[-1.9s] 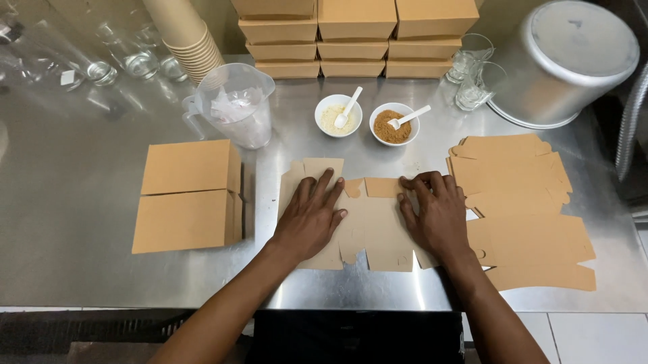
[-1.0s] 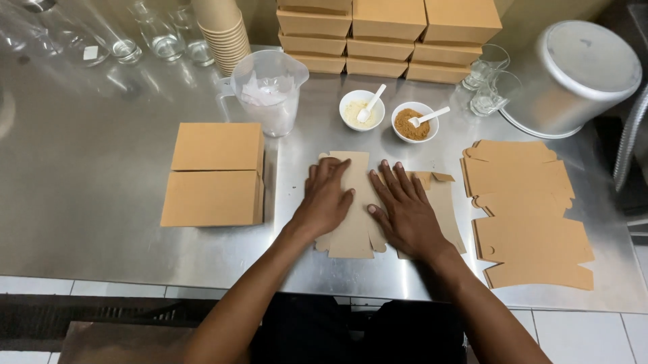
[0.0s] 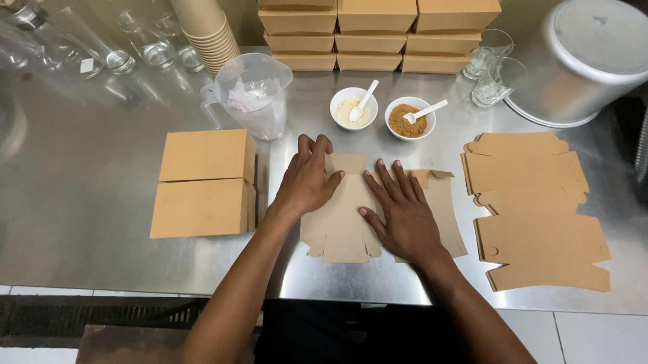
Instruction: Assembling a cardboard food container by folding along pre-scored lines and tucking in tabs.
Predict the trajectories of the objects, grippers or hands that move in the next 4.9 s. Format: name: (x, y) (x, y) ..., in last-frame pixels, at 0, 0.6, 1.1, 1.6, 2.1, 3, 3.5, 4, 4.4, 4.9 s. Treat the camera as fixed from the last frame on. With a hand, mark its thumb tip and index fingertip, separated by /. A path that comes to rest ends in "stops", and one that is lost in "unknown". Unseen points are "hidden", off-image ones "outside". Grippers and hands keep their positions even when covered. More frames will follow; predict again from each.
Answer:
left hand: (336, 174)/(328, 155) (351, 223)/(339, 196) (370, 232)/(355, 197) (369, 233)/(356, 198) (368, 233)/(358, 199) (371, 234)/(356, 198) (353, 225)/(343, 195) (347, 226)/(340, 211) (346, 224)/(342, 209) (347, 225)/(342, 204)
right hand: (361, 210)/(363, 175) (363, 209)/(366, 179) (368, 205)/(363, 180) (358, 201)/(352, 178) (346, 199)/(332, 171) (360, 202)/(361, 182) (368, 206)/(365, 186) (338, 185)/(331, 165) (336, 184)/(329, 177) (340, 190)/(323, 183)

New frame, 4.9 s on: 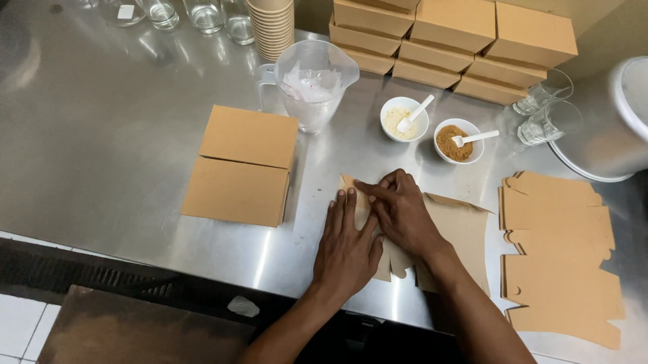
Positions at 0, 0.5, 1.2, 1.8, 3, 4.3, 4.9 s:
die-cut cardboard food box blank: (408, 235) (406, 234) (410, 235) (408, 220) (394, 220) stops
left hand: (379, 237)/(376, 215) (379, 235)/(379, 219) (381, 236)/(381, 195) (393, 234)/(390, 206) (453, 245)/(473, 233) (465, 244)/(467, 238) (465, 244)/(468, 237)
right hand: (375, 200)/(358, 189) (350, 192)/(340, 174) (457, 260)/(458, 236) (499, 272)/(490, 284) (471, 262)/(480, 247) (466, 257)/(498, 231) (477, 261)/(492, 237)

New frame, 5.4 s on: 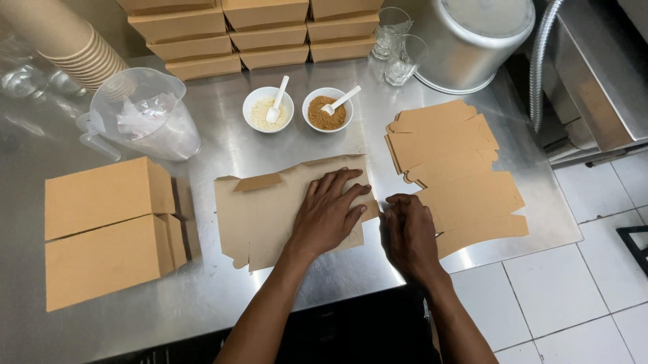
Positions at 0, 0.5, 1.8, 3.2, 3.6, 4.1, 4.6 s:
left hand: (364, 205)/(366, 197) (365, 205)/(367, 197) (345, 189)/(356, 175) (327, 216)/(326, 212) (326, 214)/(334, 213) (323, 217)/(335, 207) (322, 217)/(326, 216)
right hand: (390, 214)/(388, 201) (380, 218)/(387, 201) (404, 208)/(404, 199) (383, 221)/(382, 215) (361, 233)/(355, 221) (362, 257)/(345, 225) (340, 257)/(327, 229)

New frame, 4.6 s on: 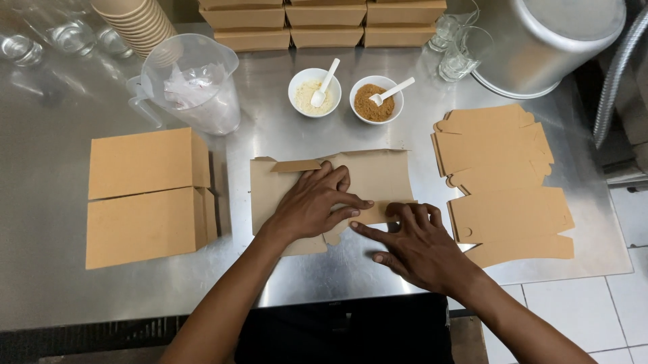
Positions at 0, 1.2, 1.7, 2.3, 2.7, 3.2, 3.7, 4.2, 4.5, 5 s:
left hand: (358, 213)/(361, 212) (357, 213)/(363, 212) (358, 213)/(363, 212) (355, 209)/(362, 208) (327, 225)/(336, 205) (333, 243)/(336, 215) (343, 220)/(335, 214) (344, 212)/(339, 211) (344, 208)/(338, 209) (342, 207)/(340, 205)
right hand: (371, 257)/(359, 225) (417, 246)/(399, 227) (393, 252)/(379, 222) (372, 256)/(363, 219) (409, 239)/(415, 240) (392, 230)/(399, 239) (376, 252)/(365, 228) (372, 255)/(357, 228) (370, 254)/(355, 227) (355, 250)/(341, 223)

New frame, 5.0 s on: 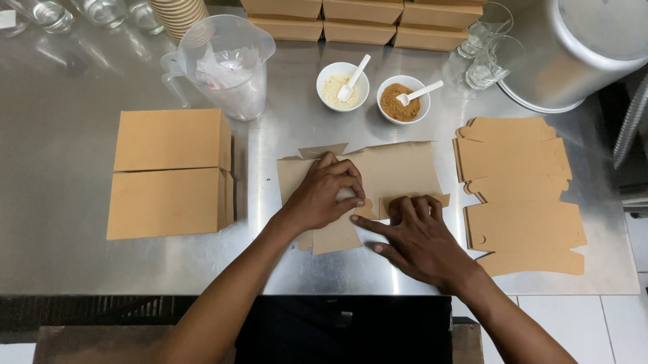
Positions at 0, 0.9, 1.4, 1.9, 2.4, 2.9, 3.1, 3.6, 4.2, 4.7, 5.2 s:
left hand: (361, 203)/(358, 201) (359, 203)/(359, 201) (361, 218)/(366, 204) (327, 262)/(321, 216) (326, 258)/(323, 225) (319, 214)/(323, 201) stops
right hand: (371, 246)/(357, 219) (397, 245)/(381, 226) (390, 256)/(379, 223) (388, 254)/(380, 226) (387, 254)/(378, 227) (385, 253)/(378, 226) (386, 253)/(377, 226) (371, 248)/(353, 223) (356, 245)/(341, 221) (332, 246)/(319, 229) (367, 237)/(366, 224)

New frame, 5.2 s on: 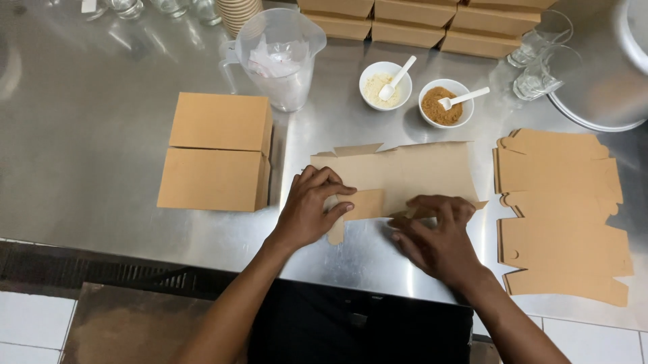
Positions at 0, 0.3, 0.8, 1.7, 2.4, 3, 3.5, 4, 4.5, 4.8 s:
left hand: (350, 205)/(353, 194) (350, 200)/(353, 190) (329, 190)/(335, 187) (332, 252)/(336, 206) (341, 244)/(333, 200) (327, 217)/(328, 210) (326, 216)/(325, 211) (334, 214)/(327, 208) (332, 211)/(329, 210) (328, 209)/(329, 212)
right hand: (394, 235)/(395, 223) (434, 232)/(436, 240) (439, 215)/(438, 222) (423, 220)/(441, 218) (343, 245)/(342, 222) (346, 247)/(338, 226) (338, 251)/(327, 227) (332, 257)/(322, 230) (345, 249)/(335, 221) (346, 257)/(345, 224)

